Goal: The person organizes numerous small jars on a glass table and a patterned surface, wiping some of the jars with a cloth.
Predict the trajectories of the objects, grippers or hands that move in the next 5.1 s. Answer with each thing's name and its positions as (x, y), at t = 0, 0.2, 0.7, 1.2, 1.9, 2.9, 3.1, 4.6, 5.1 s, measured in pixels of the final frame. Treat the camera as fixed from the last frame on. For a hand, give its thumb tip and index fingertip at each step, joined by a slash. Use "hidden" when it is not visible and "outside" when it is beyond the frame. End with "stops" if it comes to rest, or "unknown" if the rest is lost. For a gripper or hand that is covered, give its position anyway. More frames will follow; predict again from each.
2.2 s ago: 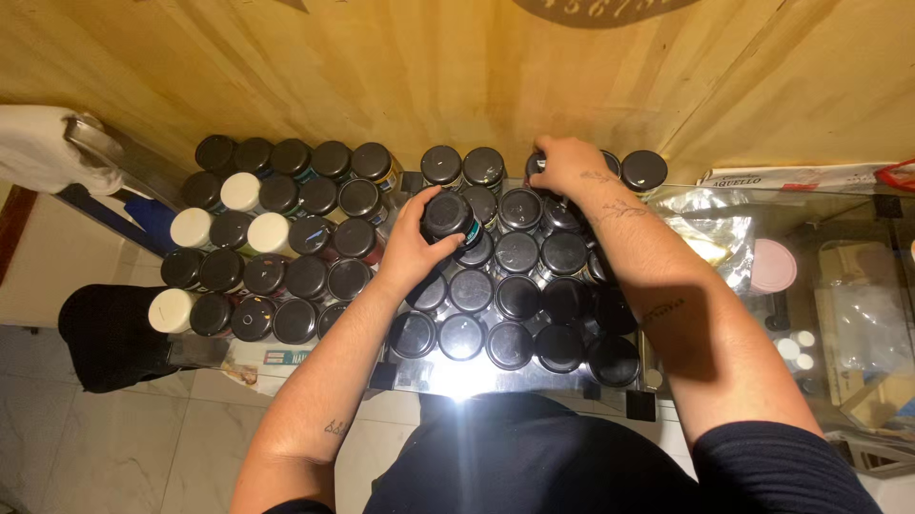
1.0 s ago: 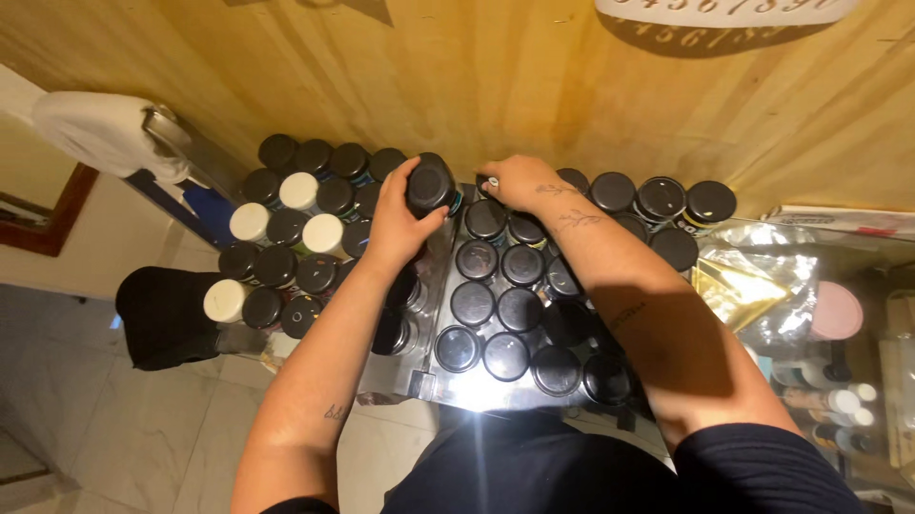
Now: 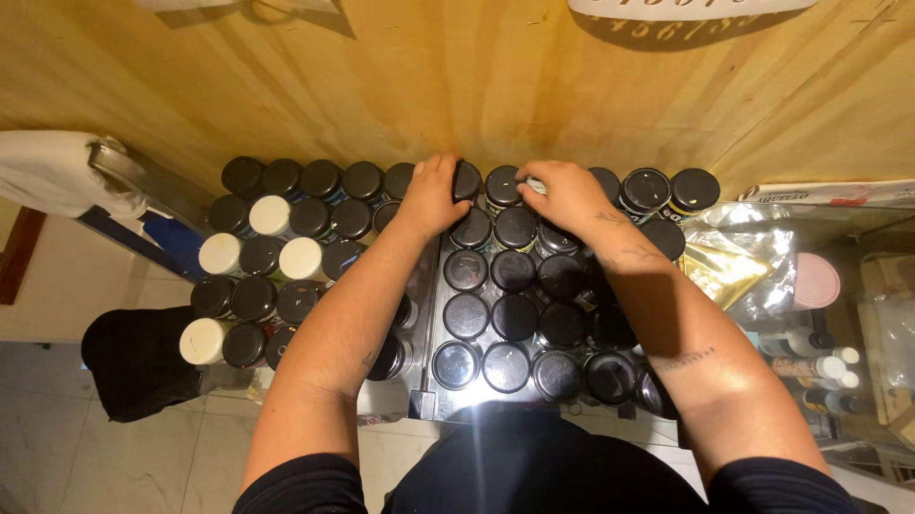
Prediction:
black-lidded jar: (470, 227) (470, 227) (470, 227) (470, 227) (470, 227) (469, 232) (460, 230) (446, 232) (448, 231)
black-lidded jar: (516, 227) (516, 227) (516, 227) (516, 227) (516, 227) (516, 227) (502, 228) (489, 229) (491, 231)
black-lidded jar: (559, 233) (559, 233) (559, 233) (559, 233) (559, 233) (559, 233) (549, 229) (535, 231) (538, 233)
black-lidded jar: (609, 234) (609, 234) (609, 234) (609, 234) (609, 234) (609, 234) (596, 231) (581, 231) (584, 233)
black-lidded jar: (661, 240) (661, 240) (661, 240) (661, 240) (661, 240) (652, 238) (643, 238) (629, 236) (632, 239)
small white cloth: (535, 184) (602, 185) (749, 203) (724, 202) (731, 215) (690, 237) (678, 233) (656, 234) (669, 236)
left hand: (468, 205)/(456, 160) (465, 209)/(456, 163) (441, 204)/(446, 184) (446, 203)/(474, 189) (450, 220)/(458, 197) (463, 236)/(475, 219) (453, 234)/(463, 218) (439, 241)/(443, 216) (444, 241)/(447, 216)
right hand: (523, 189)/(520, 177) (584, 182)/(577, 174) (727, 191)/(735, 185) (694, 203)/(708, 190) (699, 209)/(723, 202) (666, 238)/(671, 233) (657, 239)/(661, 229) (641, 232)/(646, 230) (648, 239)/(662, 226)

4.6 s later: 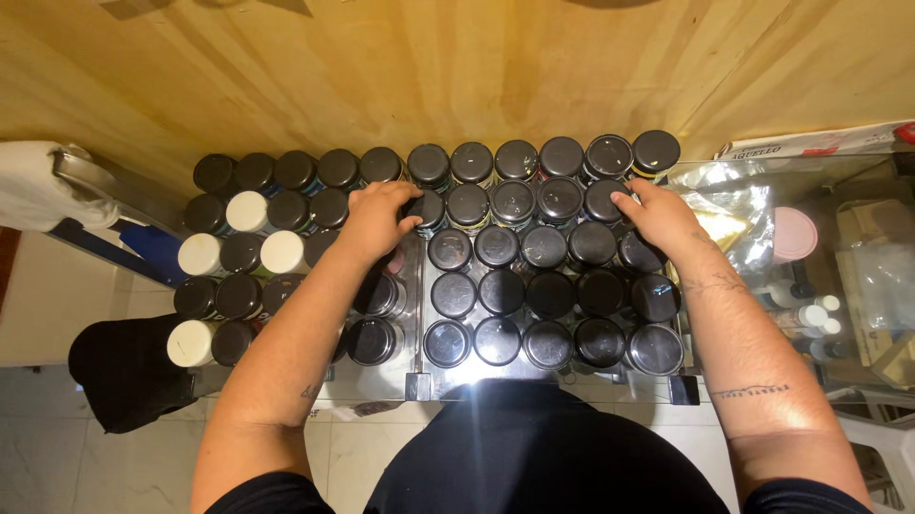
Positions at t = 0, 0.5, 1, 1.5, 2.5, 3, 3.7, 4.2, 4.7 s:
black-lidded jar: (449, 248) (449, 248) (450, 249) (449, 248) (429, 249) stops
black-lidded jar: (496, 246) (496, 246) (496, 246) (496, 246) (496, 246) (496, 246) (489, 246) (472, 247) (469, 248)
black-lidded jar: (543, 246) (543, 246) (543, 246) (543, 246) (543, 246) (543, 246) (537, 248) (520, 248) (516, 248)
black-lidded jar: (592, 243) (592, 243) (592, 243) (592, 243) (592, 243) (592, 243) (584, 243) (565, 243) (563, 243)
black-lidded jar: (642, 250) (642, 250) (647, 233) (653, 196) stops
jar with blue-streaked black lid: (655, 297) (655, 297) (655, 297) (655, 297) (660, 284) (656, 242) (637, 244) (616, 245) (613, 246)
small white cloth: (633, 196) (645, 195) (665, 221) (675, 243) (695, 289) hidden hidden (646, 248) (637, 253)
left hand: (418, 220)/(420, 194) (423, 219)/(424, 194) (444, 252)/(446, 226) (462, 271)/(449, 228) (433, 272)/(430, 230) (430, 276)/(444, 258) (449, 309)/(454, 273) (449, 316)/(453, 274) (451, 320)/(466, 279)
right hand: (618, 195)/(623, 192) (624, 199)/(637, 186) (626, 249)/(658, 218) (640, 213)/(669, 178) (665, 304)/(676, 267) (650, 257)/(675, 229) (627, 259)/(661, 243) (603, 265)/(641, 244) (602, 265)/(637, 245)

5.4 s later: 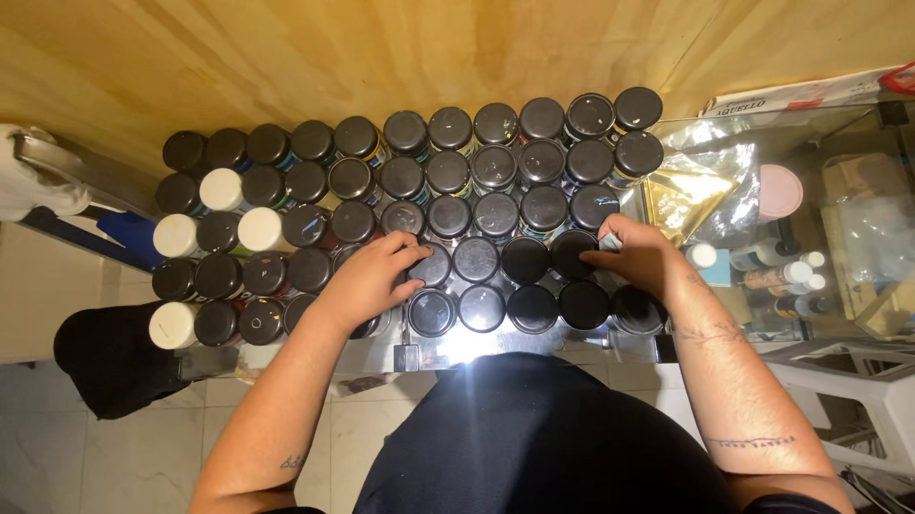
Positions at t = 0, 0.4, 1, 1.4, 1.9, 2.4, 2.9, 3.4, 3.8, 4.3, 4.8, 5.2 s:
black-lidded jar: (429, 264) (415, 265) (407, 266) stops
black-lidded jar: (475, 260) (462, 261) (452, 263) stops
black-lidded jar: (523, 260) (510, 262) (501, 262) stops
black-lidded jar: (573, 254) (559, 256) (551, 256) stops
black-lidded jar: (430, 313) (430, 313) (430, 313) (433, 312) (421, 312) (412, 315) stops
black-lidded jar: (482, 308) (482, 308) (482, 308) (482, 308) (468, 307) (459, 311) stops
black-lidded jar: (532, 308) (532, 308) (532, 308) (532, 308) (518, 309) (509, 315) (511, 319) (513, 315) (512, 316) (577, 320) (609, 258) (615, 255)
black-lidded jar with green label: (583, 304) (583, 304) (583, 304) (583, 304) (569, 300) (559, 303) (560, 305) (560, 305) (560, 305) (622, 299) (663, 257) (671, 251)
black-lidded jar: (638, 308) (638, 308) (637, 307) (637, 306) (621, 303) (612, 306) (618, 304) (646, 203) (642, 195) stops
small white cloth: (610, 241) (593, 246) (585, 249) hidden hidden hidden hidden (671, 221) (659, 240) (672, 255) (683, 269) (689, 271)
left hand: (420, 287)/(428, 257) (409, 287)/(413, 258) (405, 291)/(409, 262) (446, 354)/(447, 314) (432, 339)/(433, 311) (432, 336)/(429, 310) (483, 348)/(480, 318) (515, 345)/(516, 306) (513, 350)/(518, 308) (578, 349)/(592, 315) (595, 288)/(620, 249) (595, 308)/(618, 265)
right hand: (582, 260)/(602, 248) (569, 261)/(589, 255) (558, 269)/(581, 257) (629, 316)/(641, 287) (613, 311)/(622, 279) (601, 314)/(612, 283) (603, 334)/(610, 274) (637, 231)/(683, 170) (621, 252)/(649, 202) (617, 337)/(621, 282) (647, 282)/(669, 237) (651, 284)/(677, 240)

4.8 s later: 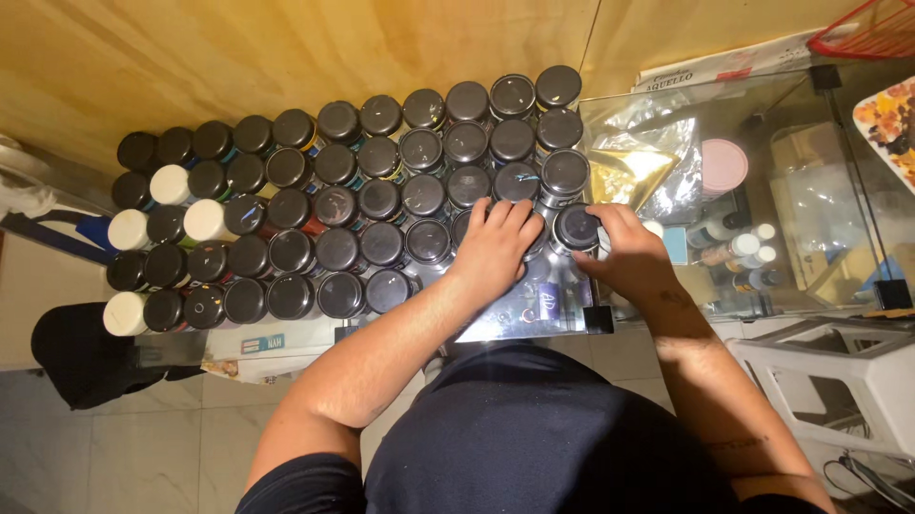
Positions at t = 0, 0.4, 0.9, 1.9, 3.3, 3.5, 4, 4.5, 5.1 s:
small white cloth: (603, 240) (605, 240) (460, 313) outside outside outside outside outside outside
left hand: (517, 262)/(535, 221) (514, 281)/(528, 236) (338, 327)/(332, 294) outside outside outside outside outside outside
right hand: (571, 255)/(588, 209) (571, 256)/(591, 210) (442, 325)/(447, 297) outside outside outside outside outside outside

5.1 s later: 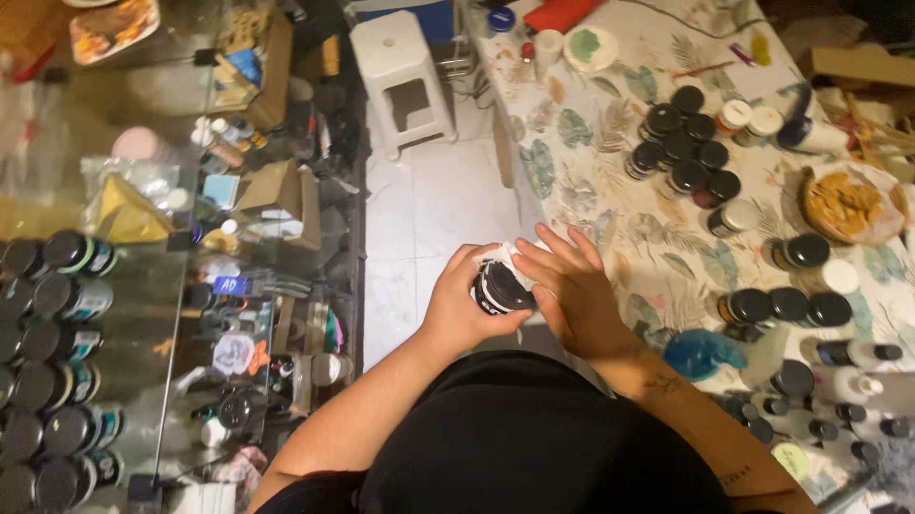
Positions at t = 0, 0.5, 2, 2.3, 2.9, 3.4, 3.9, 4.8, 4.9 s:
black-lidded jar: (502, 287) (329, 327) (80, 383) (66, 381) stops
black-lidded jar: (645, 156) (645, 156) (645, 156) (645, 156) (645, 156) (641, 155) (642, 153) (611, 231) (593, 247)
small white cloth: (509, 260) (382, 285) (238, 285) (344, 275) (647, 294) (695, 311) (693, 273) (650, 231) (628, 247)
left hand: (529, 314)/(504, 250) (346, 352)/(309, 308) (106, 399)/(37, 368) (208, 327)/(188, 301) (549, 271)/(559, 257) (630, 178)/(629, 146) (646, 166)/(645, 145) (612, 271)/(622, 211) (597, 289)/(604, 226)
right hand: (537, 288)/(512, 257) (382, 275)/(376, 299) (236, 290)/(221, 298) (351, 277)/(329, 266) (653, 293)/(655, 285) (690, 303)/(701, 299) (695, 270)/(695, 273) (651, 251)/(641, 255) (631, 267)/(626, 267)

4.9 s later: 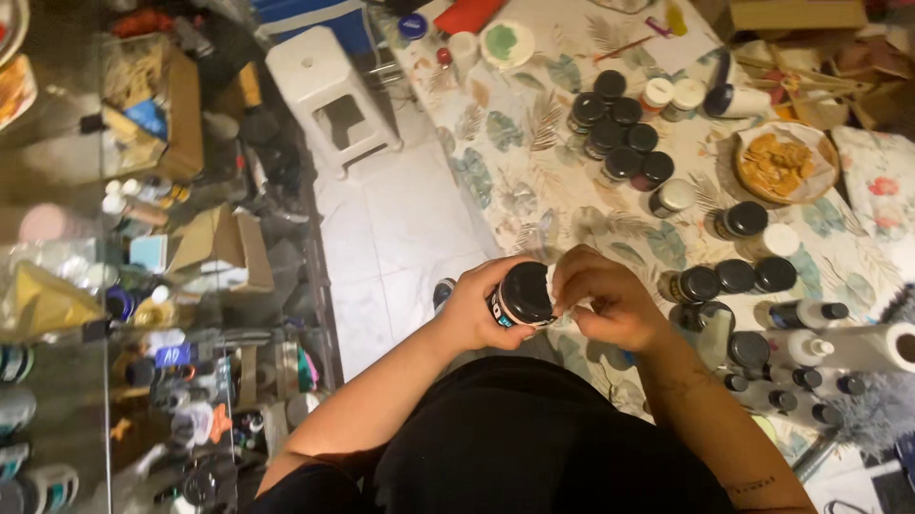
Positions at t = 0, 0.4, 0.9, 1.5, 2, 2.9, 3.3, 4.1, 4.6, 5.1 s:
black-lidded jar: (525, 294) (388, 445) outside outside outside outside outside hidden hidden hidden
small white cloth: (558, 293) (423, 365) (270, 473) (178, 429) (169, 455) (204, 438) (240, 407) (590, 295) (642, 277) (638, 282)
left hand: (536, 337)/(534, 266) (451, 420)/(417, 353) (312, 466)/(252, 442) outside (6, 488)/outside (40, 491)/(30, 427) (110, 438)/(115, 409) (486, 316)/(495, 301) (594, 179)/(602, 166) (617, 184)/(628, 141)
right hand: (563, 313)/(558, 313) (408, 375)/(402, 369) (276, 472)/(256, 474) (174, 433)/(167, 428) (170, 461)/(165, 455) (199, 438)/(201, 431) (234, 406)/(240, 402) (588, 294)/(580, 294) (631, 278)/(635, 266) (629, 283)/(634, 277)

